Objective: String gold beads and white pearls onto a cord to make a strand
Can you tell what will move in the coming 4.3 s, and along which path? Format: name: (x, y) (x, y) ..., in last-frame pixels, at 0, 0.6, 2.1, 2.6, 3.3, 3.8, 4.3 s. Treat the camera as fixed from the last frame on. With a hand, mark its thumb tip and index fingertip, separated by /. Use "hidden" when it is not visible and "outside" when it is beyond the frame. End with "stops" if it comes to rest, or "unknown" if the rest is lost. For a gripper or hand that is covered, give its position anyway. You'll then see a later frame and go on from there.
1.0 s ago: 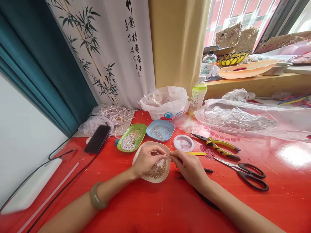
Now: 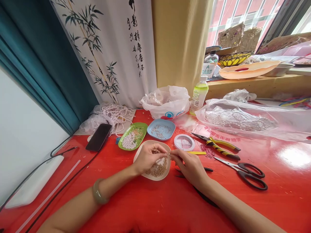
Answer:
strand of pearls and gold beads on a cord: (167, 156) (168, 156) (159, 156) (149, 147) (185, 140) (159, 126) (156, 139)
left hand: (168, 155)/(166, 153) (168, 154)/(167, 154) (160, 140)/(164, 142) (161, 124)/(164, 124) (184, 99)/(185, 101) (155, 94)/(157, 93) (144, 98)/(143, 96)
right hand: (172, 154)/(170, 156) (172, 154)/(170, 157) (171, 154)/(167, 156) (166, 129)/(158, 120) (186, 54)/(181, 66) (175, 123)/(165, 130) (166, 156)/(154, 155)

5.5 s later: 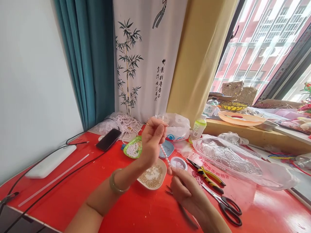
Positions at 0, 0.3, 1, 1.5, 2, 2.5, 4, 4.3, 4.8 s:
left hand: (165, 125)/(164, 128) (158, 118)/(158, 124) (179, 138)/(179, 142) (172, 131)/(170, 134) (157, 121)/(157, 122) (154, 120)/(155, 121) (166, 130)/(164, 131) (165, 131)/(165, 132) (168, 134)/(166, 135)
right hand: (171, 166)/(168, 174) (169, 165)/(161, 171) (178, 128)/(176, 134) (177, 141)/(170, 146) (172, 162)/(162, 166) (172, 167)/(165, 171) (172, 169)/(173, 176) (173, 170)/(176, 177) (172, 169)/(169, 174)

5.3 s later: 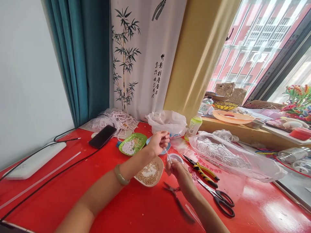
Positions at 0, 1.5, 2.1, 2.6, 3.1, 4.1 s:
strand of pearls and gold beads on a cord: (169, 157) (172, 161) (174, 176) (175, 176) (175, 173) (180, 177)
left hand: (168, 132)/(167, 133) (174, 138)/(170, 139) (176, 140)/(171, 142) (178, 138)/(172, 144) (178, 139)/(172, 144) (180, 141)/(176, 146)
right hand: (171, 164)/(170, 171) (173, 162)/(176, 170) (173, 162)/(172, 167) (173, 164)/(172, 168) (173, 162)/(173, 167) (177, 160)/(174, 165)

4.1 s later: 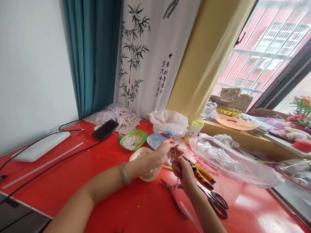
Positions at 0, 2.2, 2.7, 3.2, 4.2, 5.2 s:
strand of pearls and gold beads on a cord: (177, 175) (182, 176) (182, 177) (177, 180) (183, 184) (180, 192)
left hand: (181, 140)/(176, 145) (182, 145)/(186, 147) (182, 141)/(185, 140) (188, 152)/(190, 153) (179, 156)/(180, 153) (150, 168)/(152, 169)
right hand: (176, 159)/(173, 163) (178, 153)/(176, 165) (178, 152)/(178, 165) (188, 151)/(185, 148) (195, 150)/(193, 150) (181, 153)/(179, 154)

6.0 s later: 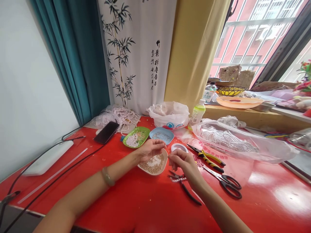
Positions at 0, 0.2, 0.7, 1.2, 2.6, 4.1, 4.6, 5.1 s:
left hand: (165, 145)/(164, 145) (165, 145)/(165, 146) (166, 147)/(165, 147) (166, 148)/(165, 146) (165, 149)/(164, 146) (166, 151)/(167, 146) (149, 138)/(150, 136) (137, 145)/(139, 144)
right hand: (168, 155)/(172, 162) (168, 156)/(171, 162) (168, 155)/(171, 161) (169, 155)/(172, 162) (168, 155)/(170, 161) (167, 156)/(170, 162) (169, 151)/(168, 156) (167, 152)/(167, 157)

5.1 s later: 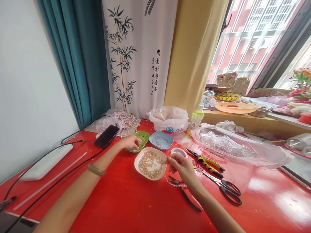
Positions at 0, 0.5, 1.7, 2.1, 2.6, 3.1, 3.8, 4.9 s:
left hand: (136, 149)/(139, 148) (137, 149)/(138, 150) (165, 149)/(164, 146) (166, 150)/(165, 149) (166, 151)/(165, 149) (164, 152)/(165, 150) (165, 152)/(165, 150) (165, 154)/(165, 154)

